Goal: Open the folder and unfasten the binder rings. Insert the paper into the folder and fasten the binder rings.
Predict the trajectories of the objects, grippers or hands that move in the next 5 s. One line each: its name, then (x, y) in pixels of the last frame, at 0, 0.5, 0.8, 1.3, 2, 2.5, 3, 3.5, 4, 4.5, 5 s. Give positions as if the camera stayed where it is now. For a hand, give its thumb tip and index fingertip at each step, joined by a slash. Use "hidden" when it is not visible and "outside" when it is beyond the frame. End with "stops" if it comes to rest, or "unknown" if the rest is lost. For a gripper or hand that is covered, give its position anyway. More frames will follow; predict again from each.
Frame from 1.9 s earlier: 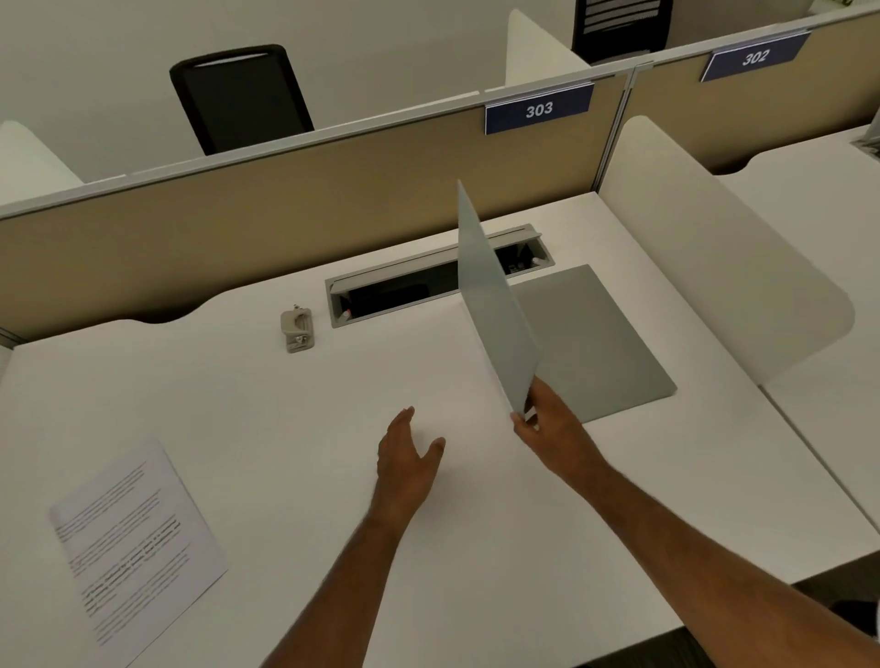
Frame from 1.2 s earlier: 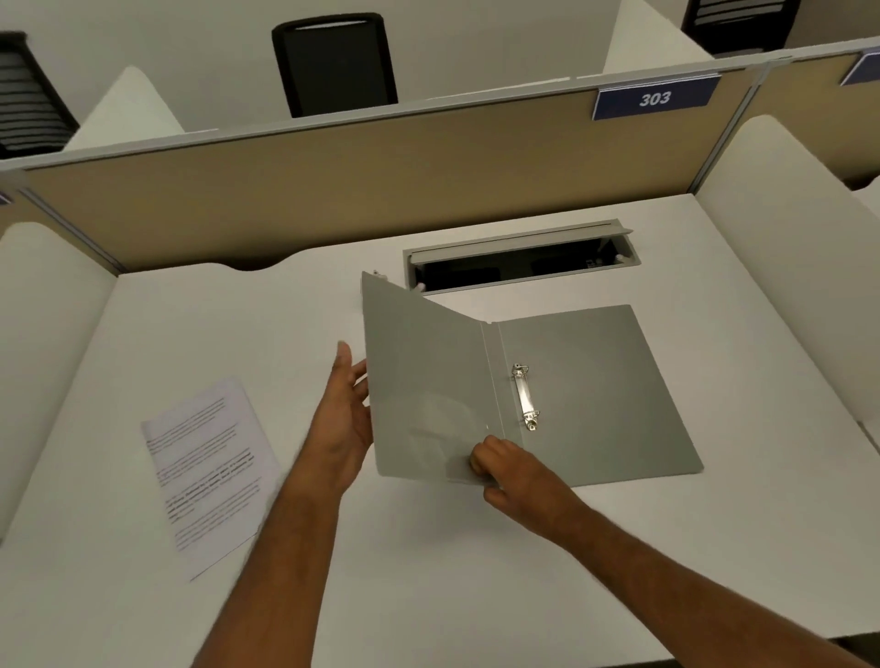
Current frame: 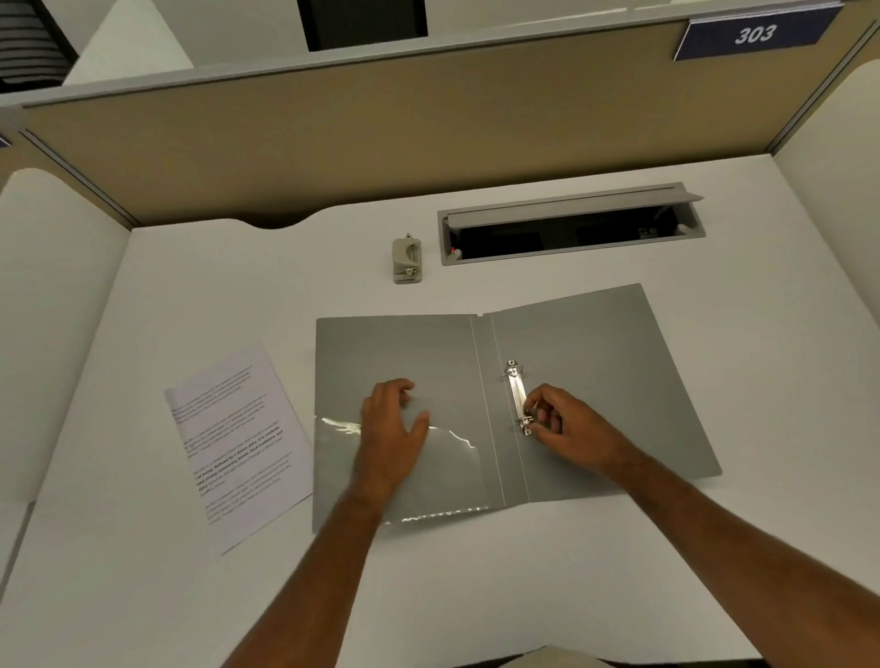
printed white paper sheets: (239, 443) (239, 443) (239, 443) (239, 443) (239, 443) (239, 443) (251, 433) (252, 432) (251, 427) (255, 338) (489, 401)
left hand: (422, 418)/(412, 389) (515, 399)/(514, 366) (516, 394)/(516, 368) (510, 393)/(513, 372) (494, 386)/(491, 364) (364, 421)/(351, 402) (246, 502)/(190, 526) (251, 501)/(204, 527) (241, 497)/(221, 504) (254, 421)/(232, 426) (478, 417)/(464, 391)
right hand: (533, 431)/(530, 417) (536, 442)/(531, 428) (535, 443)/(531, 428) (540, 437)/(540, 430) (527, 435)/(530, 411) (462, 475)/(469, 416) (416, 487)/(422, 427) (416, 486)/(421, 427) (421, 479)/(423, 425) (435, 426)/(439, 383) (510, 356)/(499, 379)

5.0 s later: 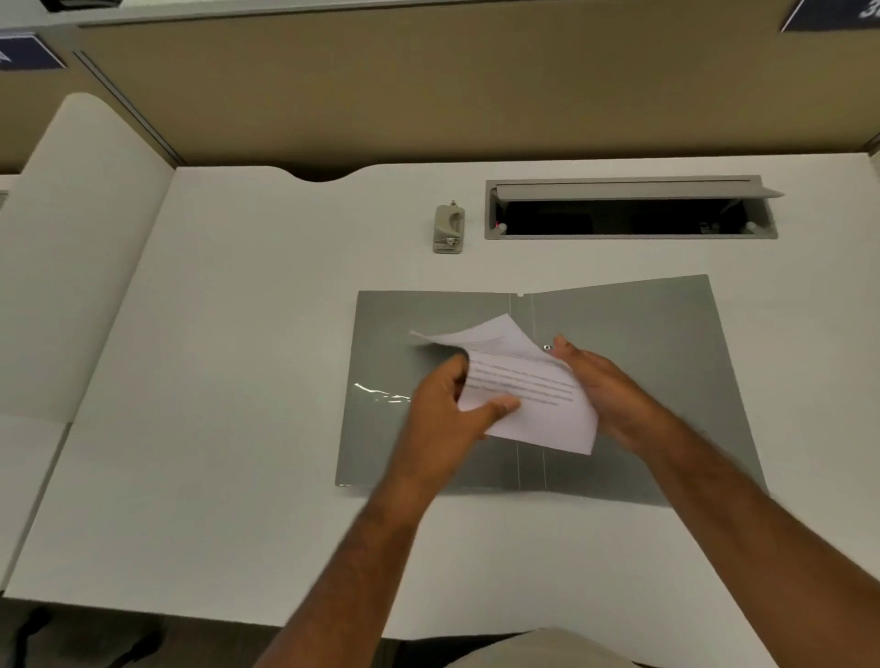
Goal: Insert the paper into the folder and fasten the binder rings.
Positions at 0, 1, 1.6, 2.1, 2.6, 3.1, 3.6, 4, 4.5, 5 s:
printed white paper sheets: (520, 386) (625, 381) (617, 372) (623, 364) (626, 366) (629, 366) (618, 377) stops
left hand: (513, 401)/(502, 372) (532, 391)/(524, 379) (546, 353)/(544, 351) (551, 347)/(552, 350) (559, 380)/(537, 351) (560, 402)/(550, 387) (551, 385)/(530, 352) (552, 414)/(538, 344) stops
right hand: (552, 342)/(534, 365) (635, 372)/(659, 347) (631, 366)/(655, 341) (637, 361)/(663, 335) (641, 366)/(667, 340) (649, 363)/(672, 341) (642, 375)/(671, 349) (594, 401)/(600, 355) (575, 411)/(571, 350) (571, 410)/(569, 350)

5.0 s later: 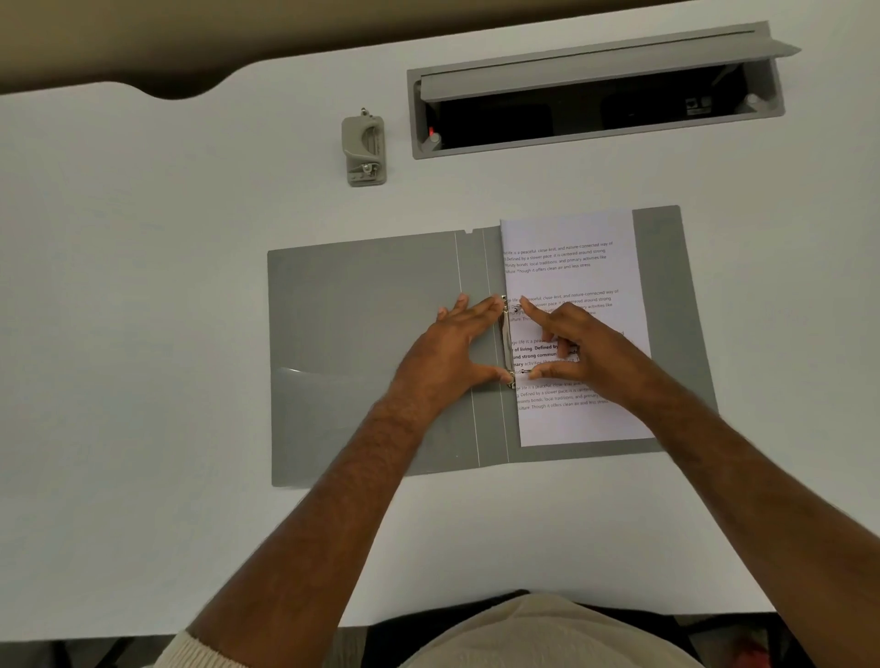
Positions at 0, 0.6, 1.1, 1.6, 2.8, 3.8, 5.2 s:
printed white paper sheets: (579, 324) (579, 324) (565, 334) (561, 339) (537, 358) (494, 369) (492, 359)
left hand: (510, 376)/(495, 295) (516, 380)/(496, 299) (508, 386)/(486, 307) (508, 387)/(486, 305) (541, 349)/(538, 354) (374, 362)/(374, 377) (560, 351)/(564, 365)
right hand: (532, 373)/(526, 300) (543, 379)/(557, 323) (591, 427)/(661, 399) (578, 427)/(624, 404) (530, 438)/(571, 354) (571, 404)/(580, 350) (557, 410)/(575, 351)

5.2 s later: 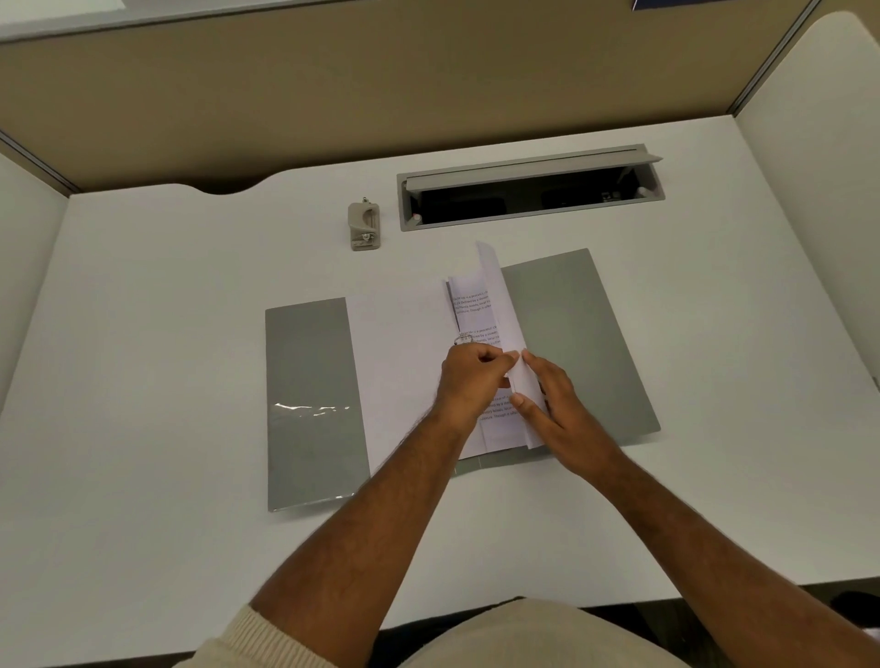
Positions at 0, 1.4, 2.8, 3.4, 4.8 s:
left hand: (512, 352)/(516, 362) (369, 378)/(373, 395) (528, 351)/(522, 367) (491, 347)/(494, 361) (379, 396)/(348, 384)
right hand: (513, 396)/(525, 355) (525, 391)/(536, 352) (521, 391)/(536, 352) (535, 380)/(541, 347) (530, 387)/(542, 348)

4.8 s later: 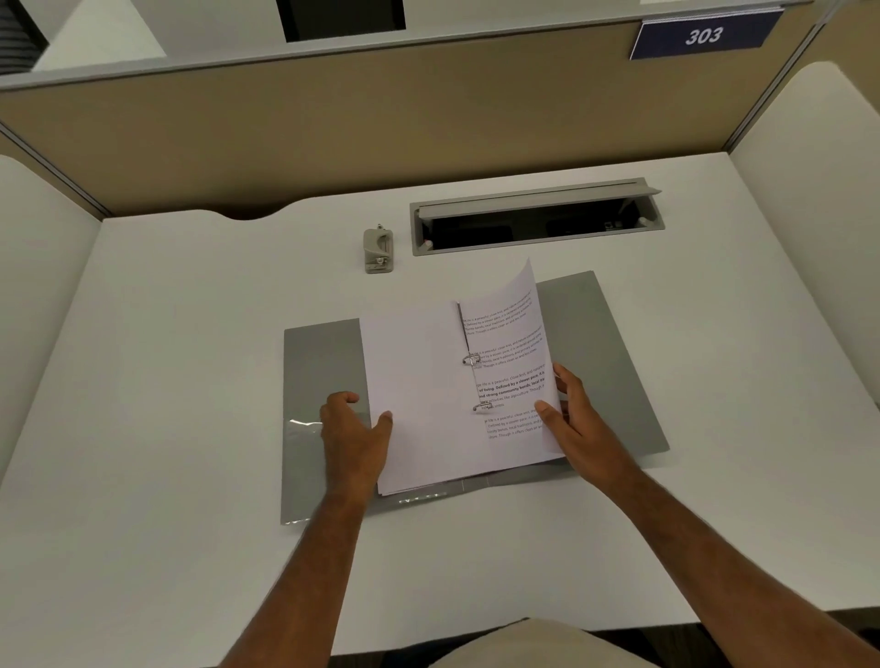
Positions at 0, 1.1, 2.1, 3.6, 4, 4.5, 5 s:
printed white paper sheets: (467, 386) (447, 384) (422, 396) (485, 365) (519, 365) (543, 367) (540, 387)
left hand: (390, 411)/(360, 400) (460, 362)/(462, 367) (403, 413)/(364, 407) (493, 376)/(474, 364) (534, 382)/(497, 355) (537, 368)/(512, 363) (389, 394)/(364, 376)
right hand: (537, 404)/(548, 367) (506, 411)/(511, 367) (467, 423)/(475, 379) (537, 421)/(539, 375) (530, 423)/(536, 384) (576, 394)/(569, 375) (621, 397)/(643, 382)

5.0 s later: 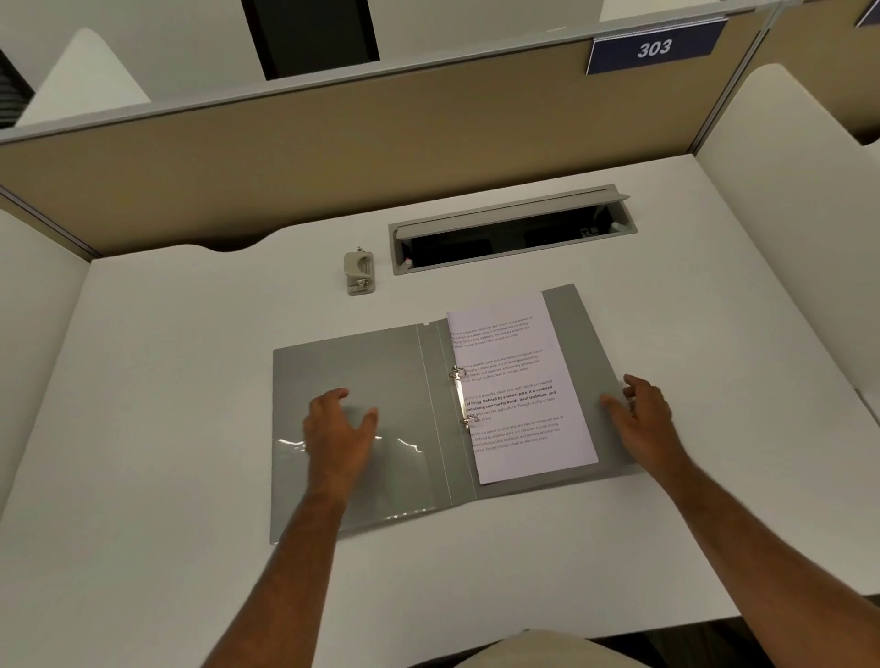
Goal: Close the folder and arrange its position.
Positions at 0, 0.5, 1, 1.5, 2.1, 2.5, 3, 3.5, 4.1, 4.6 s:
grey ring binder: (451, 410) (448, 414) (421, 414) (480, 390) (495, 392) (514, 388) (598, 321) (678, 281) (692, 290) (691, 284)
left hand: (375, 413)/(350, 396) (306, 431)/(268, 432) (271, 366)/(264, 371) (488, 392)/(473, 357) (464, 423)/(414, 418) (475, 418)/(434, 415) (546, 362)/(504, 358) (613, 323)/(577, 318) (633, 328)/(601, 327) (635, 317)/(602, 318)
right hand: (603, 400)/(624, 383) (593, 408)/(613, 390) (575, 410)/(590, 394) (591, 386)/(567, 392) (557, 423)/(573, 396) (575, 418)/(585, 388) (655, 360)/(666, 326) (726, 323)/(737, 291) (736, 328)/(741, 303) (736, 320)/(746, 299)

